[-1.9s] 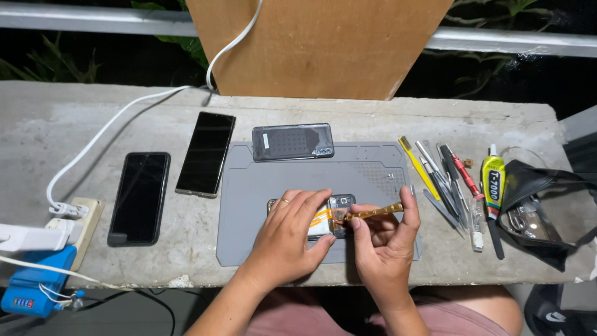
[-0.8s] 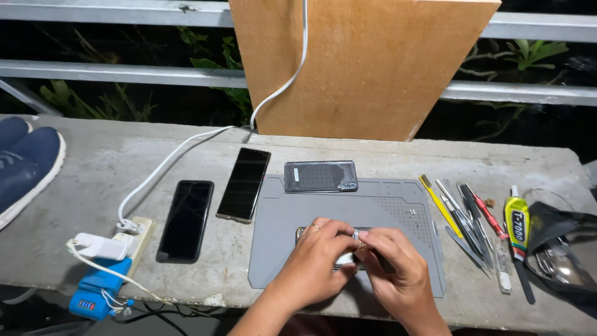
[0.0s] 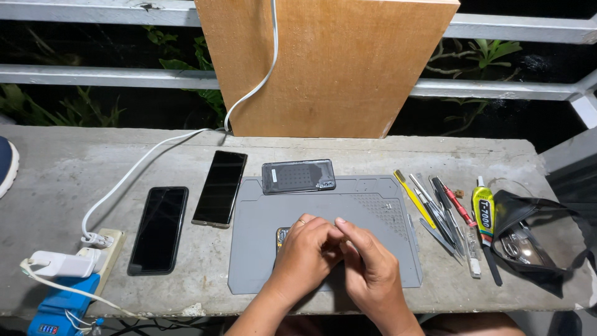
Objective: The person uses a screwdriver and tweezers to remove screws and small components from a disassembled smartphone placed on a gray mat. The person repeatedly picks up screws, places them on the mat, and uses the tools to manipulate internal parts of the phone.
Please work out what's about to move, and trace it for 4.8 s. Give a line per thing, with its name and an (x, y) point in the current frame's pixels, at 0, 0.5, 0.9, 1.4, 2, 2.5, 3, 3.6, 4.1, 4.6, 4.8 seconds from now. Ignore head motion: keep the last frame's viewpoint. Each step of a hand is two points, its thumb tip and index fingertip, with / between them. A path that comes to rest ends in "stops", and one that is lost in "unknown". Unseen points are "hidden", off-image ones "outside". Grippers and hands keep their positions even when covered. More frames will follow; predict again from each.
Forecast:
gold precision screwdriver: (340, 242) (344, 242) (345, 240) (348, 242) (362, 234) (365, 233) (365, 229) (297, 232) (319, 221) (324, 225) (325, 225)
left hand: (338, 248)/(339, 245) (331, 252)/(338, 246) (333, 248)/(343, 241) (330, 247)/(334, 246) (340, 270)/(337, 240) (340, 269)/(336, 242) (345, 267)/(340, 240) (309, 237)/(309, 235) (305, 236)/(299, 230) (313, 237)/(305, 232) (315, 238)/(306, 232)
right hand: (346, 247)/(338, 224) (343, 248)/(347, 224) (347, 247)/(342, 223) (333, 246)/(333, 237) (346, 245)/(351, 226) (349, 244)/(354, 227) (349, 244)/(355, 230) (388, 243)/(391, 232) (442, 242)/(444, 227) (436, 246)/(441, 228) (443, 245)/(446, 223)

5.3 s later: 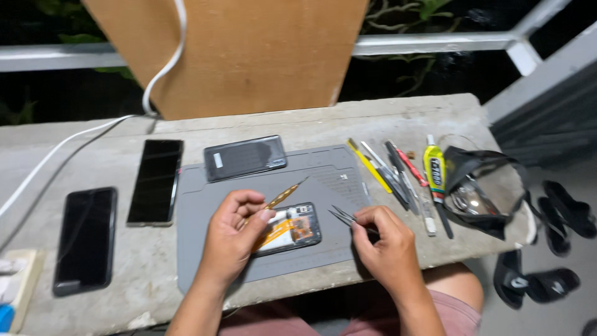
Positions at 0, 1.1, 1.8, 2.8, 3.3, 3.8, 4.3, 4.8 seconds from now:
metal tweezers: (351, 220) (305, 233) (306, 228) (338, 175) stops
left hand: (269, 214)/(261, 203) (263, 208)/(271, 192) (264, 210)/(274, 194) (271, 212)/(274, 205) stops
right hand: (357, 222)/(359, 224) (320, 239)/(307, 226) (319, 230)/(312, 223) (344, 177)/(342, 168) (347, 182)/(345, 176) stops

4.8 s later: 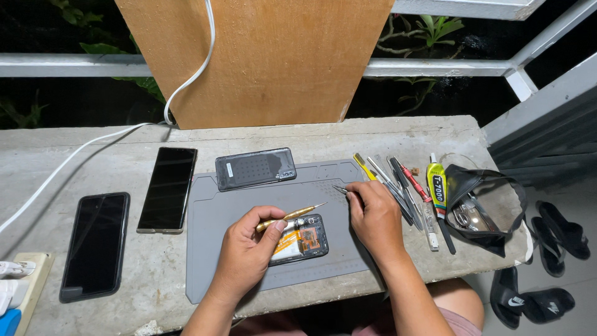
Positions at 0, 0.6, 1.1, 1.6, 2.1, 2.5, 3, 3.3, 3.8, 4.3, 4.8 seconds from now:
gold precision screwdriver: (291, 216) hidden hidden (301, 204) (346, 177) (325, 190) (314, 200) (311, 205) (301, 210) (304, 210) (306, 211)
metal tweezers: (345, 191) (341, 179) (350, 192) (354, 198) (359, 203) (363, 208) stops
left hand: (282, 225)/(285, 219) (281, 224)/(285, 219) (283, 223)/(287, 218) (294, 220)/(285, 191) (297, 265)/(283, 207) (303, 265)/(284, 209) (303, 266)/(285, 209) (303, 265)/(285, 210) (303, 266)/(285, 209) (295, 237)/(303, 218) (305, 221)/(295, 216)
right hand: (352, 194)/(349, 189) (346, 182)/(344, 177) (349, 202)/(345, 195) (311, 221)/(304, 205) (342, 189)/(365, 158) (314, 205)/(342, 163) (304, 213)/(329, 175) (308, 214)/(322, 197) (304, 215)/(301, 199) (300, 217)/(292, 202) (304, 214)/(300, 193)

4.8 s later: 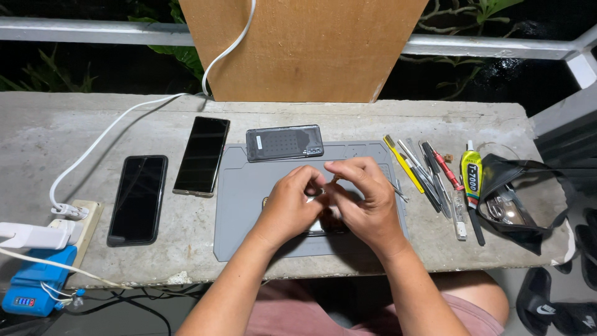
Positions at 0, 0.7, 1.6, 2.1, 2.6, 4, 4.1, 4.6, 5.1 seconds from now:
gold precision screwdriver: (331, 184) (332, 183) (321, 178) (299, 179) (290, 174) (289, 172) (289, 173) stops
metal tweezers: (396, 189) (396, 189) (382, 176) (348, 197) (333, 198) (330, 198) (330, 198) (331, 199) (369, 156)
left hand: (329, 195)/(319, 189) (333, 198)/(327, 186) (335, 197)/(321, 189) (329, 188)/(313, 186) (323, 177)/(304, 183) (322, 180)/(306, 183) stops
right hand: (329, 185)/(327, 163) (335, 179)/(327, 160) (378, 183)/(379, 166) (356, 201)/(348, 192) (343, 205)/(336, 201) (341, 203)/(335, 201) (342, 202)/(336, 201) (340, 200)/(332, 200) (372, 158)/(369, 151)

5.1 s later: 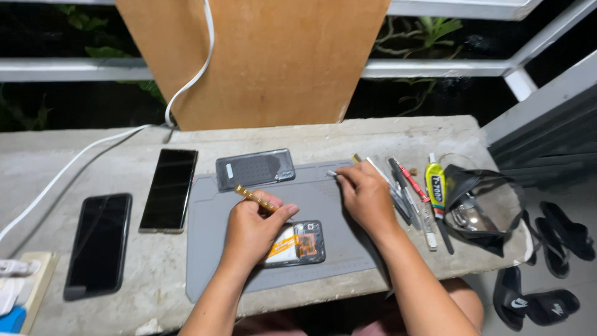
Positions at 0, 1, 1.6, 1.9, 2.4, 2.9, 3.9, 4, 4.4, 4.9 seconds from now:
gold precision screwdriver: (262, 203) (324, 210) (345, 218) (353, 227) (360, 227) (357, 227) (363, 225) (361, 225) (359, 226) (345, 223)
metal tweezers: (338, 175) (354, 198) stops
opened smartphone with exposed battery: (284, 245) (284, 245) (284, 245) (284, 245) (281, 248) (281, 248) (275, 211) (275, 214) (271, 229) (273, 239)
left hand: (296, 208)/(281, 208) (314, 230)/(315, 222) (318, 250)/(301, 226) (287, 273)/(284, 206) (282, 266)/(285, 238) (287, 267)/(288, 222) (275, 215)/(261, 193) (274, 220)/(239, 175) (261, 246)/(232, 200) (247, 274)/(239, 212)
right hand: (341, 177)/(337, 171) (325, 222)/(321, 208) (334, 222)/(337, 216) (354, 223)/(354, 211) (363, 221)/(363, 211) (359, 223)/(359, 211) (364, 222)/(365, 209) (363, 221)/(364, 208) (361, 222)/(362, 210) (341, 227)/(368, 196)

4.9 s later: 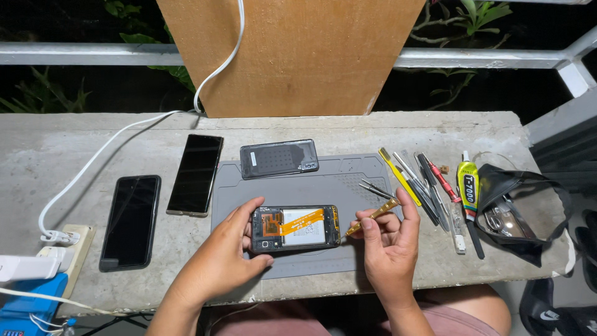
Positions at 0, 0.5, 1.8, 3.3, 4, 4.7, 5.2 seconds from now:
gold precision screwdriver: (371, 217) (363, 216) (344, 231) hidden hidden (310, 218) (292, 207)
metal tweezers: (380, 191) (380, 191) (380, 191) (380, 191) (380, 191) (358, 223) (339, 244)
left hand: (269, 260)/(263, 199) (268, 255)/(268, 206) (323, 233)/(333, 224) (337, 245)/(339, 239) (339, 239)/(338, 245) (335, 224)/(317, 233) (325, 211)/(306, 226)
right hand: (367, 220)/(397, 191) (363, 219)/(391, 192) (343, 237)/(367, 213) (346, 236)/(330, 214) (335, 233)/(336, 209) (359, 222)/(355, 216) (345, 251)/(341, 242)

